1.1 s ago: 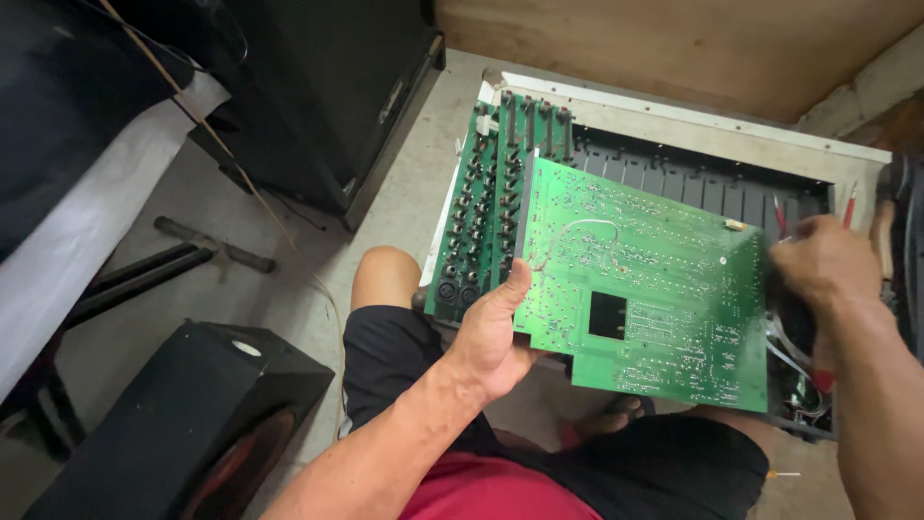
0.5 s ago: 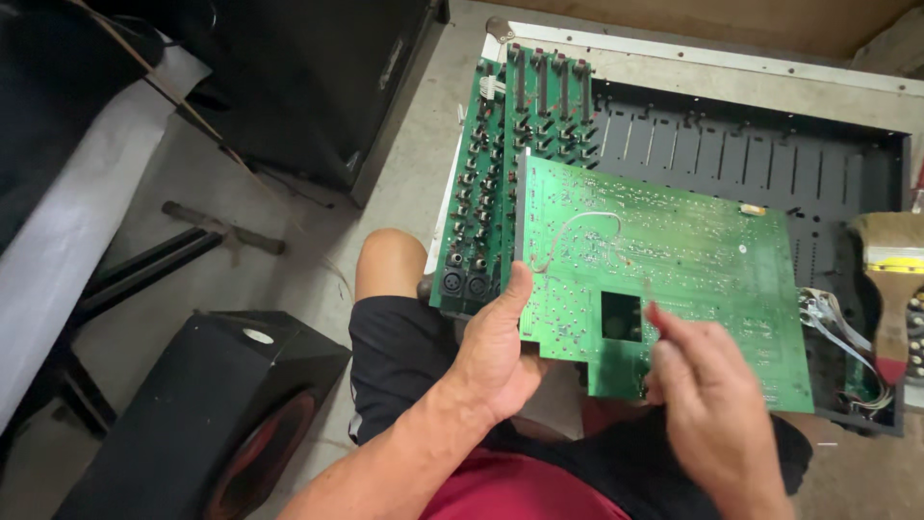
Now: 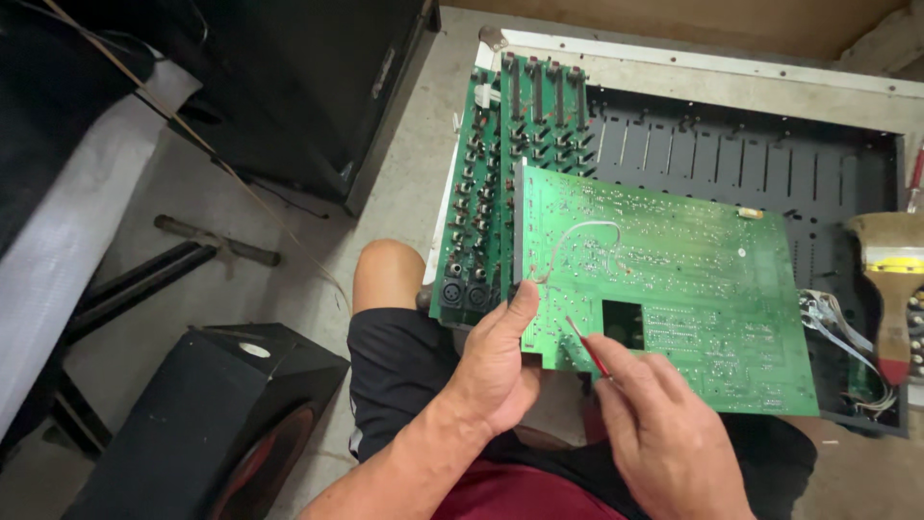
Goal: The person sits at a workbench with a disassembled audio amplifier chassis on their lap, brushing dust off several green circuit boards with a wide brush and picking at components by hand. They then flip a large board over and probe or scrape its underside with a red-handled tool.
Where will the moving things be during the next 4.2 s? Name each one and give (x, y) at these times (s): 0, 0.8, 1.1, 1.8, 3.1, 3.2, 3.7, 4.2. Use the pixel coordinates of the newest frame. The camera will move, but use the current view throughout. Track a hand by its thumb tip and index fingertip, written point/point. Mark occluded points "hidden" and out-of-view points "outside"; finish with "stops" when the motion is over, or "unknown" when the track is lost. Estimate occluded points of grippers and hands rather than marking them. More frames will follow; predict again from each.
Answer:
large green circuit board with square cutout: (663, 287) (648, 287) (652, 288) (654, 286) (640, 292) (640, 292) (650, 295) (645, 288)
red-handled scraping tool: (592, 352) (578, 354) (580, 352) (562, 329) (547, 322) (545, 322) (590, 346) (556, 316)
right hand: (602, 393)/(596, 342) (590, 402)/(583, 344) (593, 398)/(587, 343) (587, 381)/(570, 325) (565, 371)/(550, 322) (565, 368)/(549, 320) (593, 367)/(601, 345) (558, 313)/(592, 336)

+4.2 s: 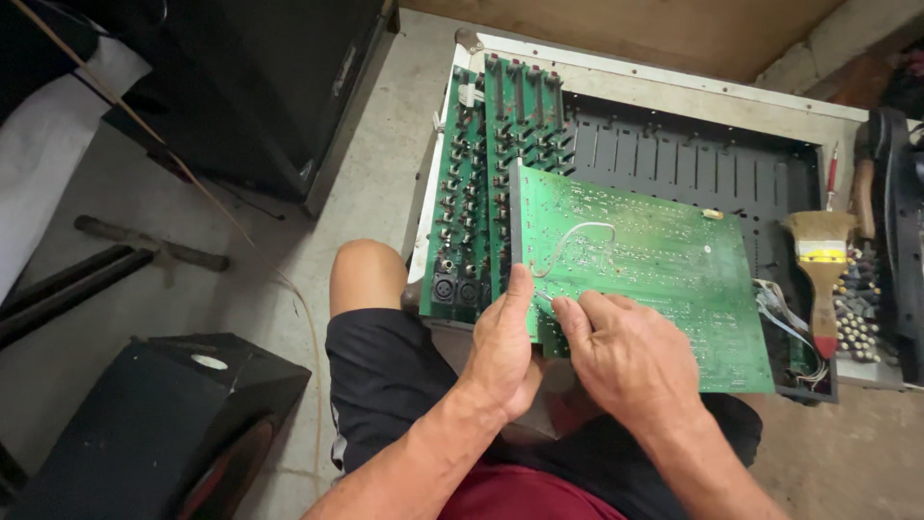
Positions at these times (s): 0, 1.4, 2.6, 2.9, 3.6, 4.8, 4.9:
red-handled scraping tool: (556, 308) (553, 287) (613, 282) (587, 317) (572, 319) stops
right hand: (560, 304)/(588, 326) (555, 290)/(587, 290) (611, 311)/(613, 302) (596, 334)/(601, 327) (573, 340)/(589, 343) (577, 374)/(597, 348) (583, 373)/(601, 347)

